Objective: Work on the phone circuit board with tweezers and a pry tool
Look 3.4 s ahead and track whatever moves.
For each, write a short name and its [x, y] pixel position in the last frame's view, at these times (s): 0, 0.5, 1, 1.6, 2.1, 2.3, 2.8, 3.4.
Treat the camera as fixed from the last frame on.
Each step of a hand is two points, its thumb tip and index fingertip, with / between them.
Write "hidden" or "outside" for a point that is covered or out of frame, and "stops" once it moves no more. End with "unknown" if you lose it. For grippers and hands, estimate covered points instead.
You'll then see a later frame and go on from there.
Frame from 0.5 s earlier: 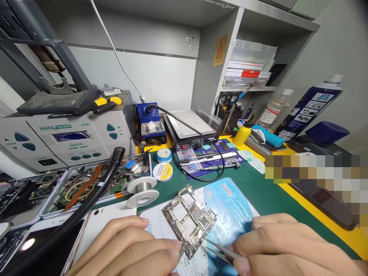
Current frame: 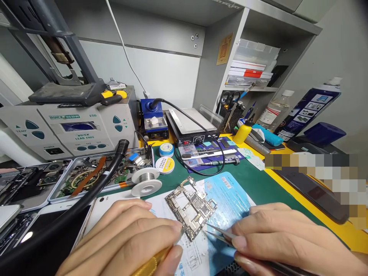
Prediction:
gold-handled pry tool: hidden [130, 272] [101, 255] [102, 240] [112, 234] [116, 233] [118, 235] [111, 212]
metal tweezers: hidden hidden [263, 257] [270, 248] [270, 246] stops

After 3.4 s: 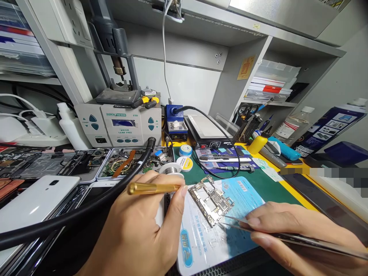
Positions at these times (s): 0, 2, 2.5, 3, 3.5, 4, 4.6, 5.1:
gold-handled pry tool: [157, 189] [168, 204] [168, 204] [168, 203] [167, 203] [170, 203] [169, 198] [170, 197]
metal tweezers: [283, 236] [284, 198] [282, 197] [282, 193] [273, 190] [278, 189] [273, 188] [273, 186]
phone circuit board: [211, 200] [220, 206] [219, 209] [218, 212] stops
left hand: [182, 191]/[187, 192] [188, 199]/[205, 202] unknown
right hand: [255, 233]/[252, 230] [253, 196]/[263, 215] [254, 192]/[282, 236] [255, 187]/[277, 229] [253, 187]/[269, 223] [253, 181]/[255, 204] [252, 182]/[258, 208] [250, 184]/[259, 206]

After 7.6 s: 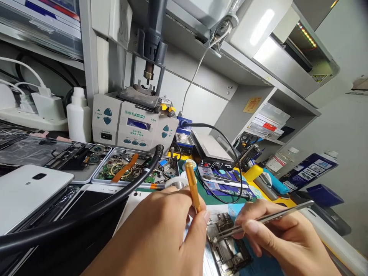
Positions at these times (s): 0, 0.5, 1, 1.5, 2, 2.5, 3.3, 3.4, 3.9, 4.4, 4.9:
gold-handled pry tool: [194, 189] [193, 191] [193, 194] [192, 197] [190, 197] [189, 198] [183, 196] [184, 198] stops
metal tweezers: [265, 219] [278, 237] [274, 233] [271, 231] [271, 231] [268, 230] [271, 232] [270, 232] [272, 212] [267, 226] [267, 226]
right hand: [241, 220]/[250, 249] [241, 237]/[243, 242] [242, 235]/[241, 241] [238, 235]/[241, 248] [240, 233]/[239, 246] [240, 231]/[238, 243] [243, 236]/[243, 244] [242, 235]/[241, 243] [245, 213]/[243, 221] [236, 226]/[232, 231] [235, 227]/[232, 231]

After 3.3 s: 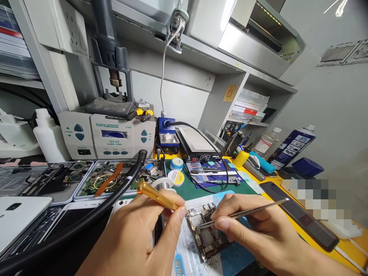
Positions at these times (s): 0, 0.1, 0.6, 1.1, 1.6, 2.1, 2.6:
metal tweezers: [241, 214] [241, 214] [242, 196] [239, 209] stops
right hand: [218, 222]/[219, 229] [217, 222]/[217, 229] [219, 202]/[218, 209] [212, 215]/[209, 220] [212, 215]/[208, 220] [212, 212]/[209, 219] [212, 212]/[207, 218]

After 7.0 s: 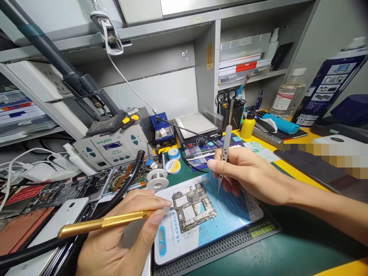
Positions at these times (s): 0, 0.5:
gold-handled pry tool: [115, 221] [130, 235]
metal tweezers: [224, 157] [214, 167]
left hand: [154, 214]/[166, 205] [169, 216]/[184, 209]
right hand: [205, 162]/[219, 176] [195, 173]/[216, 202]

